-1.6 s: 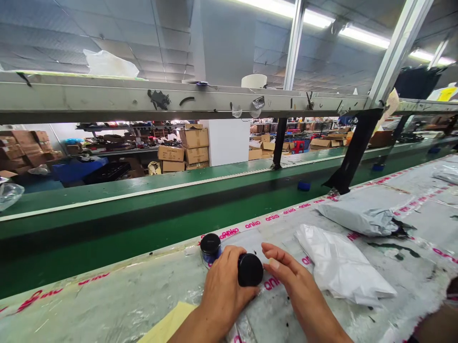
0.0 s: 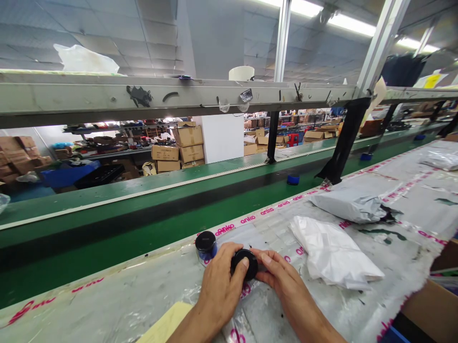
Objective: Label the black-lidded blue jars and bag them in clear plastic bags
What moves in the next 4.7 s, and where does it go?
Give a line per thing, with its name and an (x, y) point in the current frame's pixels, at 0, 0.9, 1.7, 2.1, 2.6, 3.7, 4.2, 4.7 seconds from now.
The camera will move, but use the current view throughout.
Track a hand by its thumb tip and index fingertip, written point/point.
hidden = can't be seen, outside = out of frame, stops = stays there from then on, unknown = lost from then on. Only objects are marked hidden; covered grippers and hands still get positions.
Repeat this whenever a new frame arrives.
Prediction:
left hand: (243, 259)/(246, 249) (247, 279)/(245, 243) (244, 284)/(236, 237) (245, 284)/(236, 238) (244, 282)/(238, 238) (245, 281)/(239, 240) (244, 261)/(241, 242) (244, 260)/(240, 241)
right hand: (264, 252)/(253, 256) (268, 249)/(252, 252) (265, 257)/(251, 256) (264, 258)/(251, 264) (263, 259)/(250, 263) (261, 259)/(248, 251) (261, 259)/(248, 248) (272, 254)/(258, 249)

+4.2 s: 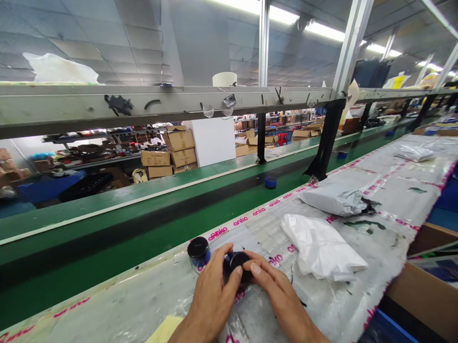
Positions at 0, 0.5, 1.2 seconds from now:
right hand: (252, 262)/(241, 252) (263, 256)/(251, 251) (248, 252)/(242, 258)

